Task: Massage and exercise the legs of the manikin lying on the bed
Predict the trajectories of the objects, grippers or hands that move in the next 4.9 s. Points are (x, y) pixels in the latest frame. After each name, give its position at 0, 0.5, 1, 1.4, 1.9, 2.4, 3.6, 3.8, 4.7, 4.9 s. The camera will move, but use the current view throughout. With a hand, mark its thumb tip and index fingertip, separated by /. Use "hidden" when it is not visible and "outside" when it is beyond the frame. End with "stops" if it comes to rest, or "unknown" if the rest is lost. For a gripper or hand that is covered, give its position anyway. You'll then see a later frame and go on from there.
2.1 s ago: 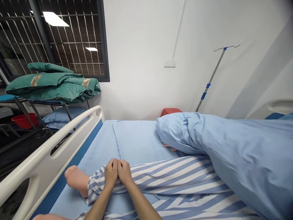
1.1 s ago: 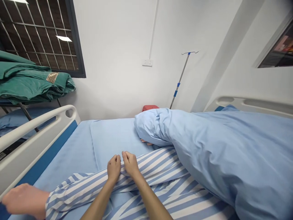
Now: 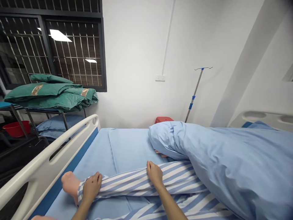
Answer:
left hand: (97, 179)/(99, 179) (96, 175)/(99, 176) (106, 167)/(107, 174) (117, 164)/(119, 170) (130, 163)/(130, 170) (129, 164)/(128, 171) (99, 180)/(100, 181) (101, 186)/(101, 189) outside outside
right hand: (147, 163)/(147, 168) (100, 168)/(100, 180) (110, 164)/(108, 174) (122, 161)/(120, 171) (135, 160)/(133, 170) (146, 158)/(146, 168) (153, 167)/(153, 176) (152, 193)/(153, 204) outside outside

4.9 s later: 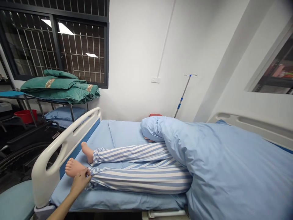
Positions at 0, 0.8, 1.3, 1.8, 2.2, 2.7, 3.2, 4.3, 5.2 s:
left hand: (89, 175)/(89, 176) (108, 163)/(105, 169) (100, 165)/(100, 168) (98, 169)/(101, 164) unknown
right hand: (96, 175)/(97, 177) (134, 189)/(132, 184) (126, 186)/(123, 186) (100, 161)/(98, 168) (102, 160)/(101, 166) (106, 158)/(103, 164) (107, 157)/(104, 163) (114, 156)/(110, 161) (122, 157)/(118, 161)

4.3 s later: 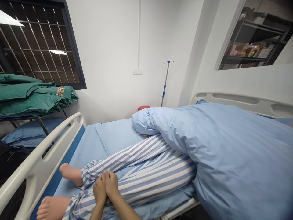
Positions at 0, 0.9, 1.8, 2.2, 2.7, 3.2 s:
left hand: (104, 177)/(107, 178) (114, 168)/(114, 174) (117, 177)/(119, 174) (121, 176)/(122, 177) (128, 171)/(129, 171) (129, 173)/(129, 171)
right hand: (108, 171)/(104, 179) (118, 168)/(114, 176) (122, 169)/(121, 175) (127, 169)/(125, 176) (132, 165)/(129, 174) (132, 163)/(132, 171)

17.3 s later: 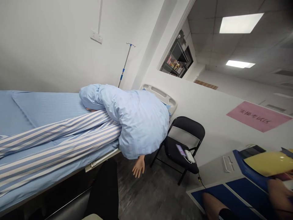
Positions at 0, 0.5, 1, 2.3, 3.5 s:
small silver nail clipper: hidden hidden hidden outside (27, 214)

